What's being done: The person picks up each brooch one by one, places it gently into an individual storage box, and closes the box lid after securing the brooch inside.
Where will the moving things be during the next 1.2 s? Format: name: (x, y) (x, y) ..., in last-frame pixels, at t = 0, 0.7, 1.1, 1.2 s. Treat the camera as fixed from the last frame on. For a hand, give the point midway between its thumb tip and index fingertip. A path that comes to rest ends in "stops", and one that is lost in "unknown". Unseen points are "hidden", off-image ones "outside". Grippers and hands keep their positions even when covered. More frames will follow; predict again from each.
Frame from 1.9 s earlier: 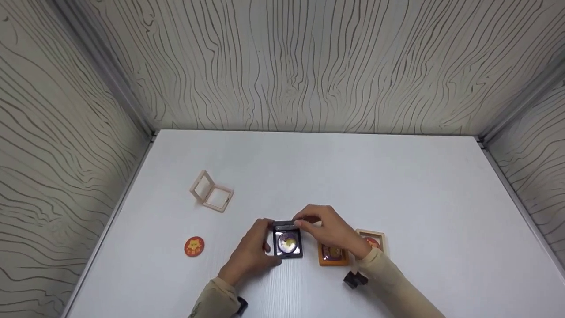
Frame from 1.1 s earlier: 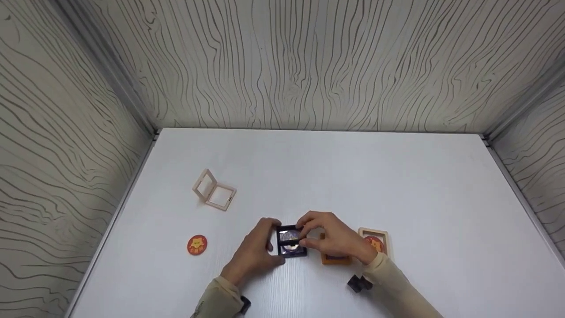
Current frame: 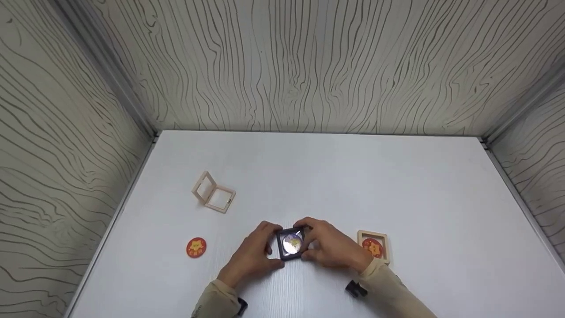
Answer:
left hand: (290, 253) (291, 252) (277, 252) (267, 253)
right hand: (309, 264) (309, 263) (309, 251) (298, 239)

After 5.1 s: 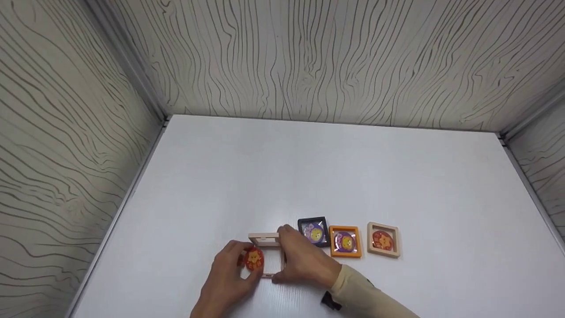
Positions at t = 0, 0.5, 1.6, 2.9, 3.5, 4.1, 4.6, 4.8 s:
round red brooch with a yellow star: (254, 259) (266, 271) (269, 269) (269, 265) stops
left hand: (267, 265) (279, 278) (281, 277) (272, 273) stops
right hand: (280, 267) (279, 278) (280, 280) (279, 261) (281, 251) (279, 271) (279, 283) (280, 285)

